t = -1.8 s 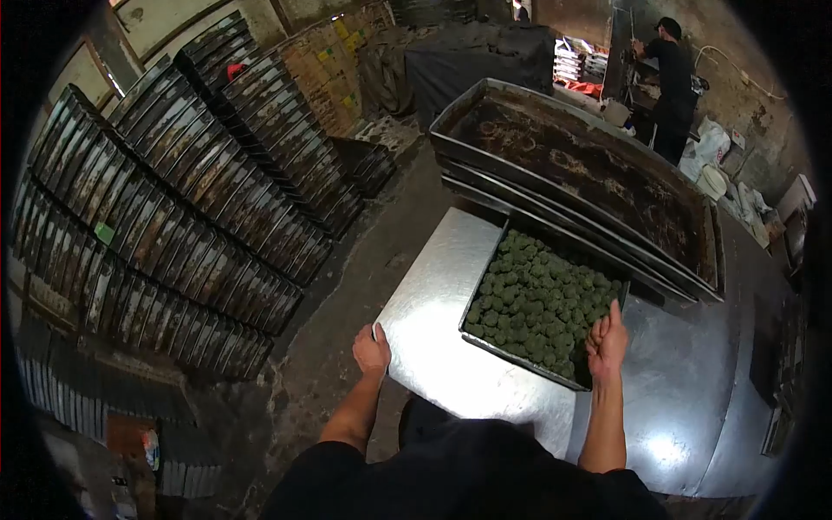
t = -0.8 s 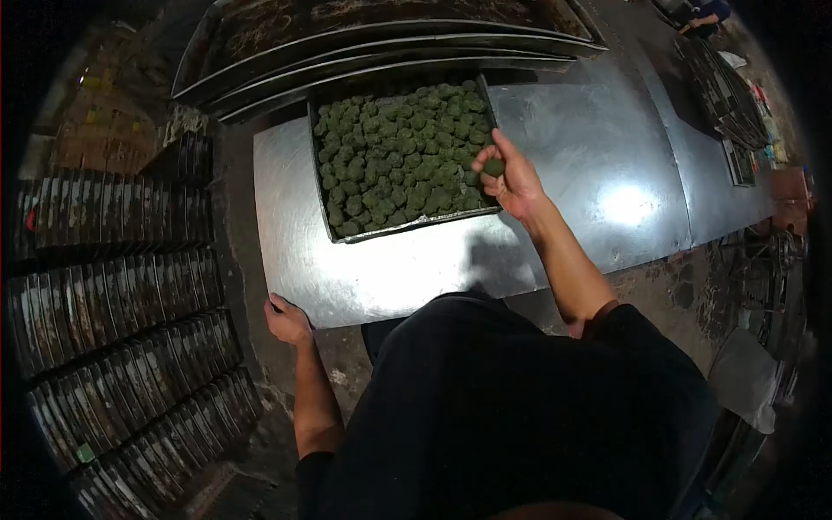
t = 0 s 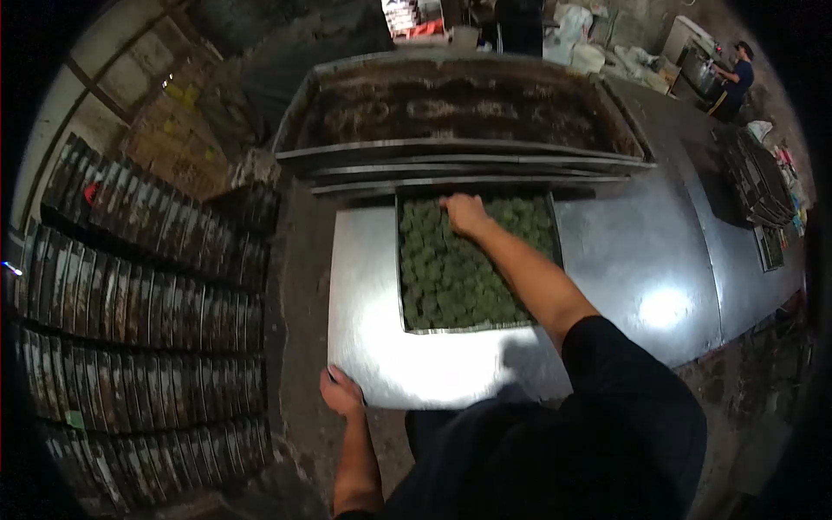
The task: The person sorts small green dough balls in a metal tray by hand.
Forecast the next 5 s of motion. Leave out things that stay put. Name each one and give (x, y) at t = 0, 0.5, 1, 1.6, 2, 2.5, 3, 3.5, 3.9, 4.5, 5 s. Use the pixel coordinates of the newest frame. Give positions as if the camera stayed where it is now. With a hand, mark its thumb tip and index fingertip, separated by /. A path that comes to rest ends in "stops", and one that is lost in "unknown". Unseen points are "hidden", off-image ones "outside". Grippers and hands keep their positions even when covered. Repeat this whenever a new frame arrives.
green dough ball: hidden hidden (554, 270) (555, 276) (547, 273) (494, 315) hidden hidden hidden hidden hidden
green dough ball: hidden hidden hidden hidden hidden hidden hidden (510, 223) (564, 267) hidden hidden
right hand: (453, 212)/(443, 202) (506, 207)/(506, 234) (558, 246)/(544, 255) (559, 250)/(550, 265) (551, 248)/(540, 264) (482, 310)/(487, 302) (422, 214)/(433, 201) (503, 196)/(497, 218) (566, 246)/(558, 259) (442, 220)/(448, 209) (494, 204)/(485, 218)

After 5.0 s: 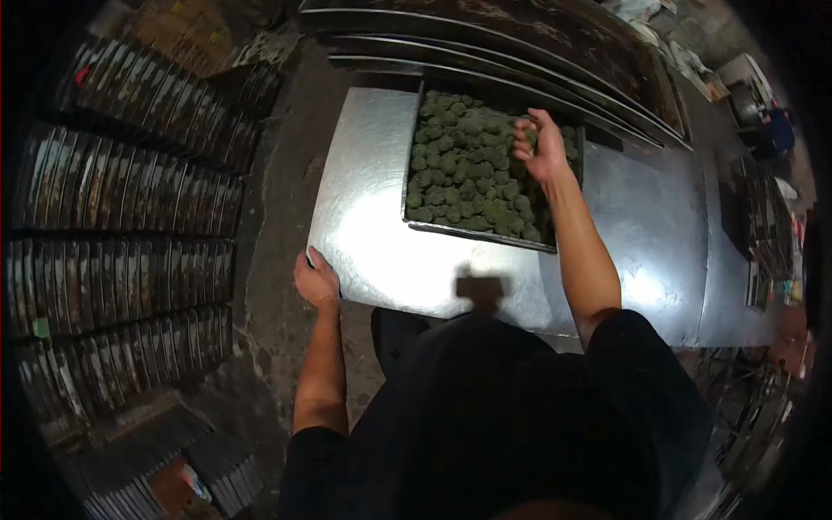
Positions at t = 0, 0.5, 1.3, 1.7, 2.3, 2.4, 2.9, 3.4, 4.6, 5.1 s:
green dough ball: (532, 136) (591, 207) (546, 194) hidden hidden hidden hidden hidden hidden hidden
left hand: (312, 247)/(304, 251) (317, 247)/(306, 252) (312, 249)/(304, 253) (310, 249)/(302, 254) (316, 247)/(307, 251) (316, 247)/(307, 252) (315, 248)/(306, 253) (310, 248)/(304, 253) (283, 292)/(284, 294) (369, 277)/(364, 278)
right hand: (533, 114)/(520, 123) (603, 183)/(586, 191) (526, 185)/(535, 186) (452, 101)/(465, 98) (568, 132)/(562, 164) (581, 149)/(574, 176) (550, 211)/(556, 215) (459, 100)/(456, 93) (565, 199)/(567, 220) (648, 328)/(649, 330)

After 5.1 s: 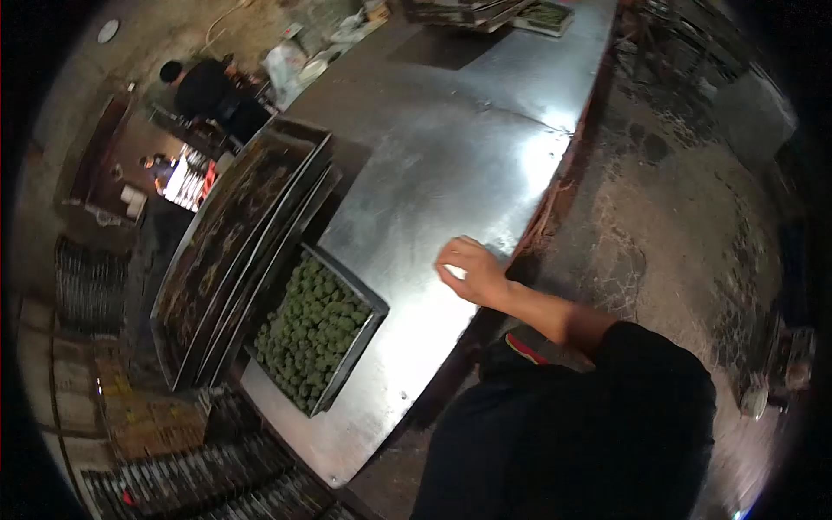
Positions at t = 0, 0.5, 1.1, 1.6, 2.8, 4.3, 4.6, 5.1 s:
left hand: (372, 444)/(374, 446) (487, 350)/(488, 354) (555, 270)/(547, 280) (567, 227)/(561, 232) (621, 149)/(624, 155) (631, 115)/(632, 122) (627, 122)/(628, 129) (628, 131)/(628, 136)
right hand: (441, 269)/(445, 268) (629, 317)/(631, 320) (682, 203)/(682, 204) (632, 62)/(627, 51) (535, 24)/(533, 25) (535, 1)/(542, 8) outside/(541, 2) outside

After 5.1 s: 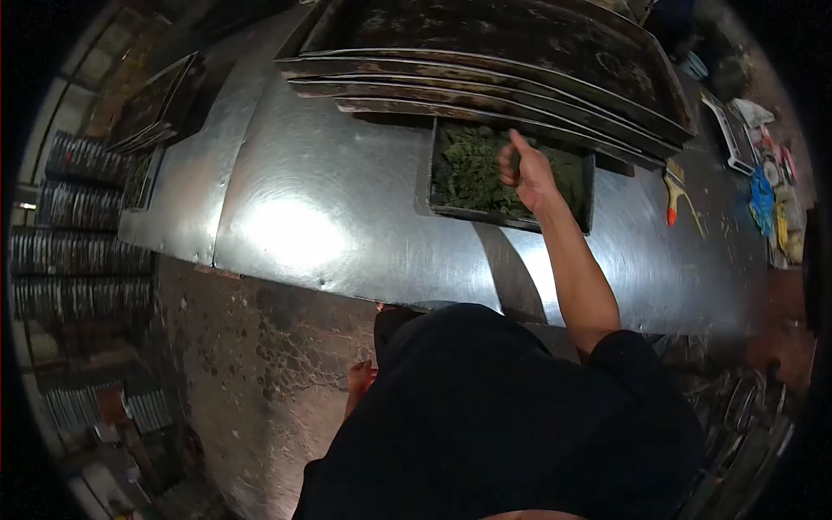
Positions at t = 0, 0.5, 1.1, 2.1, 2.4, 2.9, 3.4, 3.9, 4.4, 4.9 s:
green dough ball: (514, 161) (510, 160) (500, 150) (203, 202) hidden hidden hidden hidden hidden hidden
left hand: (371, 361)/(373, 362) (368, 360)/(367, 363) (371, 367)/(371, 368) (384, 402)/(378, 398) (371, 391)/(371, 390) (368, 373)/(366, 370) (367, 359)/(370, 360) (361, 349)/(360, 349) (357, 339)/(357, 340) (358, 350)/(358, 353)
right hand: (514, 129)/(508, 149) (511, 131)/(505, 149) (508, 130)/(499, 145) (203, 205)/(205, 199) (192, 247)/(195, 247) (450, 166)/(448, 152) (457, 186)/(454, 183) (493, 141)/(492, 150) (489, 151)/(493, 161) (498, 177)/(501, 170)

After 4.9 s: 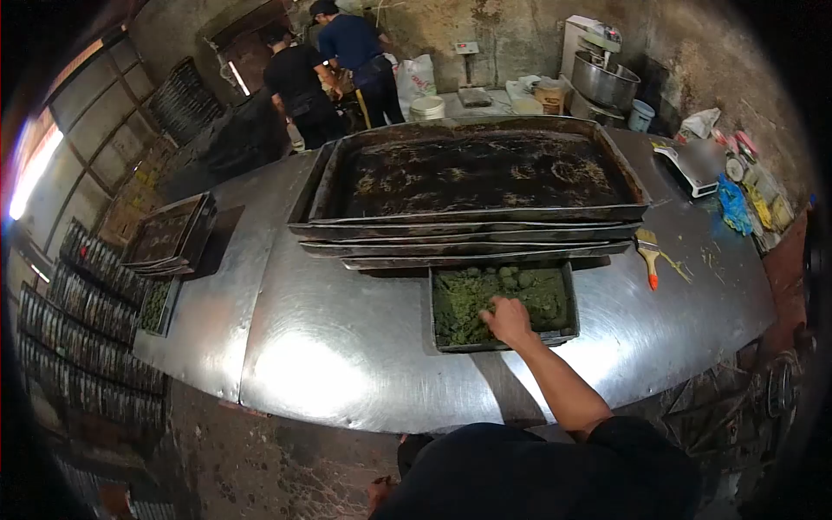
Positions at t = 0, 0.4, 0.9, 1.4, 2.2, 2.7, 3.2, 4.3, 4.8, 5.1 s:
green dough ball: hidden hidden hidden hidden (491, 301) (447, 322) (189, 341) hidden hidden hidden
left hand: (387, 479)/(387, 481) (392, 486)/(395, 488) (382, 475)/(385, 476) (393, 484)/(393, 488) (410, 483)/(407, 478) (395, 489)/(398, 490) outside (390, 474)/(392, 473) (376, 478)/(380, 477) (393, 481)/(397, 484)
right hand: (489, 311)/(491, 303) (495, 283)/(498, 303) (504, 273)/(507, 298) (494, 279)/(490, 298) (493, 285)/(485, 296) (444, 305)/(437, 318) (204, 326)/(215, 327) (446, 314)/(437, 286) (449, 321)/(448, 318) (451, 319)/(449, 314)

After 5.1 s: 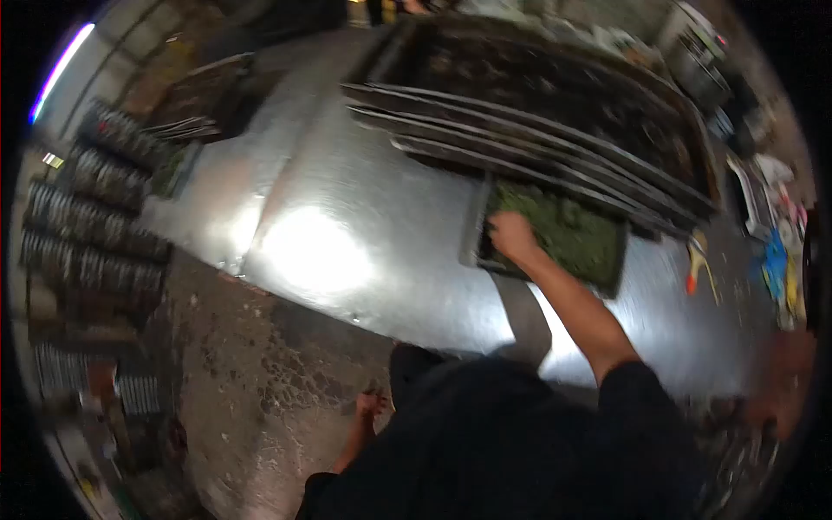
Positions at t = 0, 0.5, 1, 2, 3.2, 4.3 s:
green dough ball: hidden (549, 229) (568, 237) hidden (563, 240) (481, 268)
left hand: (379, 388)/(382, 391) (372, 376)/(373, 378) (381, 390)/(375, 394) (356, 356)/(363, 352) (375, 386)/(371, 377) (377, 393)/(379, 394)
right hand: (496, 234)/(495, 228) (539, 221)/(538, 227) (560, 232)/(562, 227) (550, 223)/(548, 239) (572, 224)/(561, 229) (475, 234)/(472, 257)

